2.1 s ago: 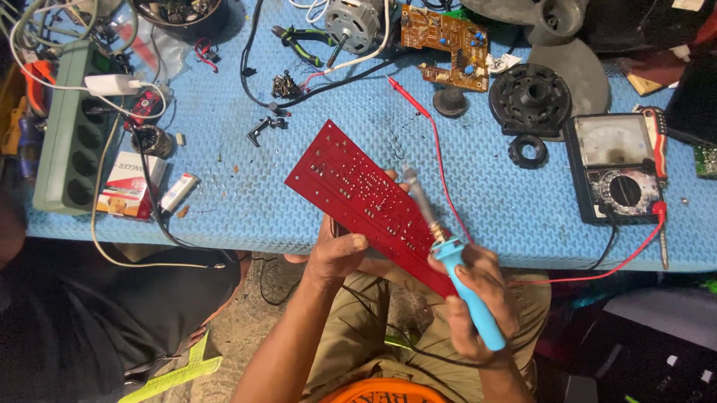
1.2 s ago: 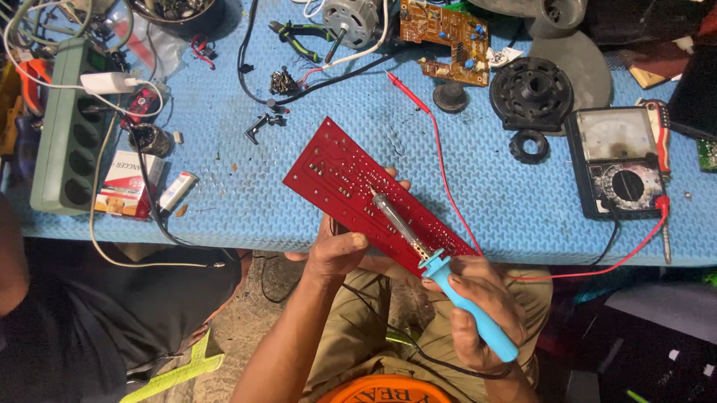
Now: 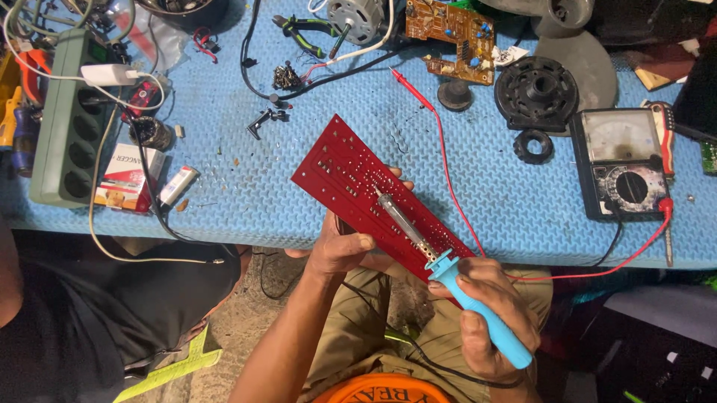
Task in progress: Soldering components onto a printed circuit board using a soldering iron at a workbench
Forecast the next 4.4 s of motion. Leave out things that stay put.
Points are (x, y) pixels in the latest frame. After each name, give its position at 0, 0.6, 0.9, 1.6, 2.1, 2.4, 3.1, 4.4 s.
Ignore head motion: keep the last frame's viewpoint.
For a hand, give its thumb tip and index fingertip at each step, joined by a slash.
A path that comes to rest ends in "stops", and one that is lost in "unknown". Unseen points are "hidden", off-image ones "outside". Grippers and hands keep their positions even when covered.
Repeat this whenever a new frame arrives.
red printed circuit board: (378, 200) (377, 205) (382, 200) (457, 170) (465, 170) (447, 174) (416, 177) (386, 178)
blue-handled soldering iron: (446, 271) (450, 270) (466, 263) (508, 225) (511, 227) (497, 234) (474, 248) (423, 234)
left hand: (373, 241)/(386, 174) (380, 242)/(387, 173) (380, 226)/(389, 171) (433, 213)/(417, 187) (428, 191)/(430, 176) (427, 188)/(428, 176) (405, 188)/(409, 189) (386, 174)/(398, 166)
right hand: (469, 318)/(461, 285) (478, 315)/(463, 283) (472, 310)/(478, 285) (469, 256)/(500, 250) (474, 256)/(504, 251) (460, 262)/(485, 258) (436, 268)/(455, 270) (408, 263)/(400, 251)

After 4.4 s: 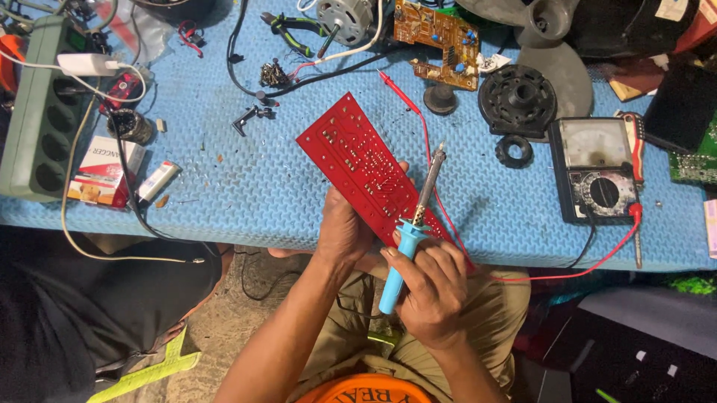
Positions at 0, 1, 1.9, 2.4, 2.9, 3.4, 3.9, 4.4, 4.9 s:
blue-handled soldering iron: (411, 234) (439, 245) (433, 249) (431, 247) (425, 246) (415, 250) (409, 248) (408, 246) (423, 234)
left hand: (375, 175)/(386, 167) (327, 188)/(336, 183) (325, 196)/(333, 192) (327, 194)/(335, 190) (332, 192)/(340, 188) (331, 191)/(339, 187) (331, 191)/(340, 188) (329, 193)/(337, 189) (374, 174)/(381, 170)
right hand: (396, 262)/(388, 251) (442, 286)/(450, 259) (445, 286)/(453, 260) (445, 283)/(452, 258) (435, 282)/(441, 258) (417, 291)/(422, 265) (406, 283)/(415, 264) (407, 281)/(413, 259) (402, 265)/(407, 258)

